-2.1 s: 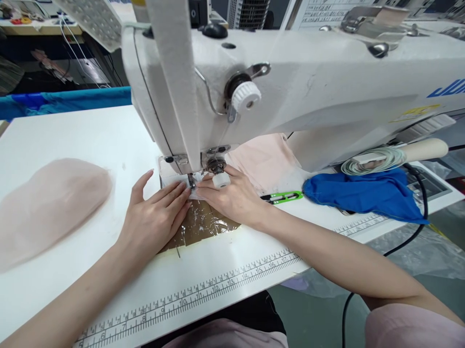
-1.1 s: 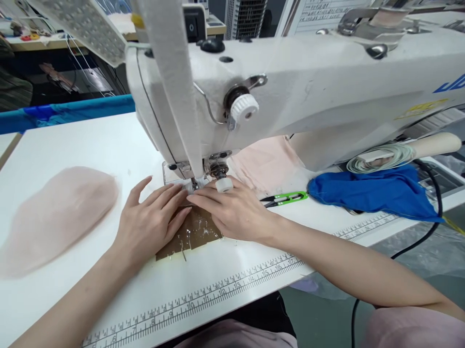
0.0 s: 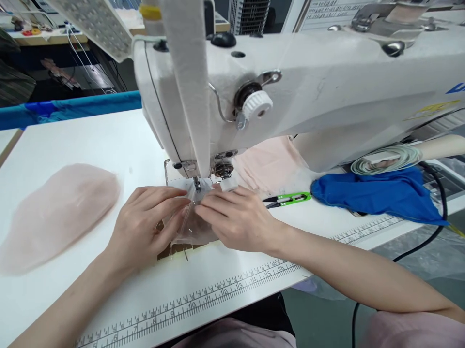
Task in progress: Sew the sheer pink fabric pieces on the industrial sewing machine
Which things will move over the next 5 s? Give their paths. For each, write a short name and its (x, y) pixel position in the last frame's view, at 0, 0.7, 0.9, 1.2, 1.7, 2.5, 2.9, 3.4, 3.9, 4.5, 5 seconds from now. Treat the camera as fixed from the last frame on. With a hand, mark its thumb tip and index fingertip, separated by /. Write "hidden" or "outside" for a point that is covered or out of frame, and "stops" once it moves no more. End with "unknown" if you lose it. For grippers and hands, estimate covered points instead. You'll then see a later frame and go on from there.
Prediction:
sheer pink fabric piece: (195, 208) (204, 207) (205, 208) (206, 207) (203, 207) (202, 206) (201, 209) (202, 209) (201, 205) (201, 200) (198, 196)
left hand: (181, 210)/(190, 204) (198, 217)/(204, 198) (199, 217)/(204, 198) (201, 218)/(205, 198) (201, 217)/(205, 197) (191, 222)/(203, 209) (191, 223)/(203, 204) (191, 221)/(200, 203) (191, 219)/(200, 200) (191, 222)/(206, 207) (189, 215)/(203, 199)
right hand: (213, 209)/(203, 214) (210, 200)/(210, 193) (209, 200)/(210, 193) (209, 199)/(209, 192) (209, 199)/(209, 191) (210, 219)/(210, 212) (213, 213)/(214, 224) (215, 212)/(214, 222) (215, 209)/(215, 220) (214, 207)/(209, 213) (211, 206)/(205, 208)

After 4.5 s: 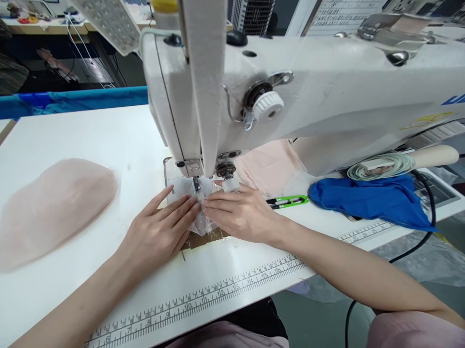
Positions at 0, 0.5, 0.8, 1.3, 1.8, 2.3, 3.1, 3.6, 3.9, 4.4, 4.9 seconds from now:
sheer pink fabric piece: (201, 200) (198, 196) (198, 194) (195, 189) (192, 186) (188, 184) (183, 193) (194, 222) (202, 226) (209, 251) (204, 265)
left hand: (190, 221)/(205, 207) (188, 215)/(203, 199) (189, 220)/(204, 206) (193, 216)/(200, 196) (193, 219)/(200, 200) (193, 212)/(199, 192) (197, 225)/(194, 214) (184, 213)/(175, 212) (185, 215)/(183, 217) (202, 227)/(189, 219) (195, 230)/(189, 230)
right hand: (214, 207)/(208, 213) (210, 206)/(204, 208) (211, 206)/(204, 207) (210, 202)/(203, 201) (218, 198)/(202, 198) (217, 196)/(201, 194) (212, 206)/(190, 202) (224, 210)/(213, 230) (209, 215)/(196, 198) (196, 223)/(208, 229) (201, 224)/(200, 227)

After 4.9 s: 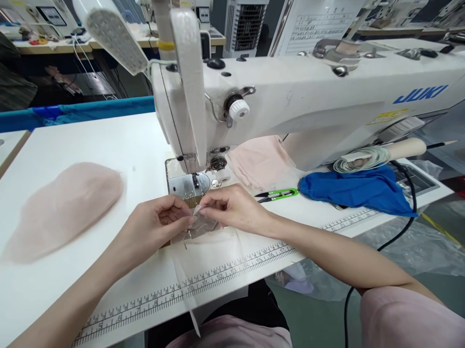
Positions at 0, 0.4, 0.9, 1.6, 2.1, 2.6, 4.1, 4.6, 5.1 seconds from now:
sheer pink fabric piece: (203, 246) (207, 251) (206, 245) (195, 252) (193, 249) (191, 246) (200, 231) (200, 233) (200, 235)
left hand: (195, 216)/(190, 218) (196, 213)/(199, 219) (190, 214)/(196, 205) (184, 218)/(191, 219) (179, 222)/(181, 229) (175, 219)/(178, 224) (187, 214)/(190, 210) (189, 212)/(185, 211) (189, 214)/(189, 215)

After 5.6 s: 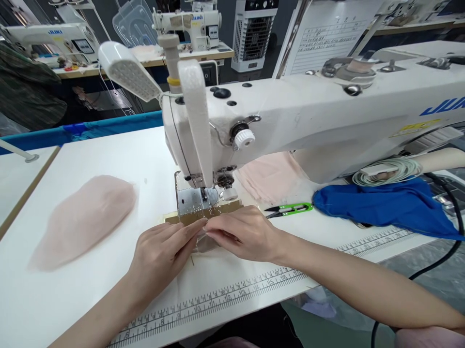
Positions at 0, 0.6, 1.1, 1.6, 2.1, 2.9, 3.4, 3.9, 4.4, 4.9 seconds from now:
sheer pink fabric piece: (208, 255) (207, 255) (208, 255) (207, 255) (207, 255) (224, 263) (221, 241) (220, 234) (219, 230) (220, 229)
left hand: (196, 231)/(202, 224) (194, 231)/(204, 224) (195, 232)/(206, 224) (195, 232)/(204, 224) (196, 233)/(199, 229) (206, 229)/(207, 229) (201, 225)/(210, 222) (203, 224)/(211, 214) (205, 221)/(210, 209) (205, 221)/(210, 207)
right hand: (211, 229)/(210, 232) (213, 228)/(211, 234) (212, 228)/(210, 228) (214, 227)/(209, 231) (213, 227)/(211, 231) (216, 217)/(214, 224) (219, 204)/(214, 208) (212, 209)/(216, 205) (215, 205)/(217, 205) (217, 203)/(216, 201)

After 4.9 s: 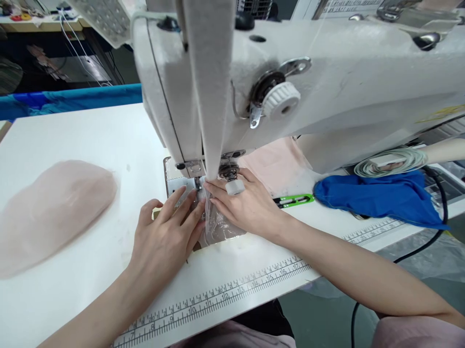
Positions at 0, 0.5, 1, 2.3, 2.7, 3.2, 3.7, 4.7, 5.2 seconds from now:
sheer pink fabric piece: (217, 224) (215, 217) (213, 213) (205, 205) (204, 198) (203, 194) stops
left hand: (200, 216)/(205, 200) (200, 216)/(204, 199) (204, 217)/(209, 208) (195, 224)/(208, 212) (193, 216)/(206, 204) (193, 213)/(205, 199) (194, 218)/(207, 205) (194, 214)/(203, 198) (194, 211)/(202, 196)
right hand: (213, 195)/(211, 192) (219, 196)/(215, 198) (221, 207)/(222, 211) (222, 207)/(216, 214) (219, 200)/(213, 207) (213, 203)/(208, 204) (212, 208)/(205, 202) (212, 202)/(207, 197) (211, 200)/(206, 194)

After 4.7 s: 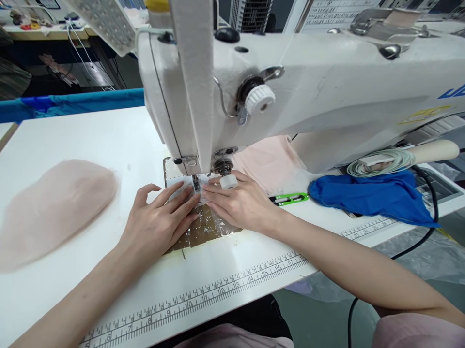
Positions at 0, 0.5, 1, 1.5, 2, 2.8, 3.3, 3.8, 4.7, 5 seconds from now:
sheer pink fabric piece: (200, 190) (200, 191) (211, 200) (213, 203) (183, 201) (194, 196) (194, 194) stops
left hand: (192, 210)/(201, 195) (191, 208)/(199, 193) (191, 208)/(200, 194) (188, 215)/(194, 195) (172, 192)/(174, 177) (200, 216)/(202, 196) (200, 216)/(201, 196) (201, 224)/(203, 199) (202, 196)/(198, 190) (199, 192)/(198, 193)
right hand: (209, 199)/(204, 195) (208, 197)/(203, 192) (211, 189)/(209, 184) (231, 185)/(211, 182) (212, 212)/(202, 210) (216, 196)/(205, 190) (218, 196)/(205, 190) (218, 197)/(205, 195) (201, 188)/(200, 187) (201, 187)/(200, 186)

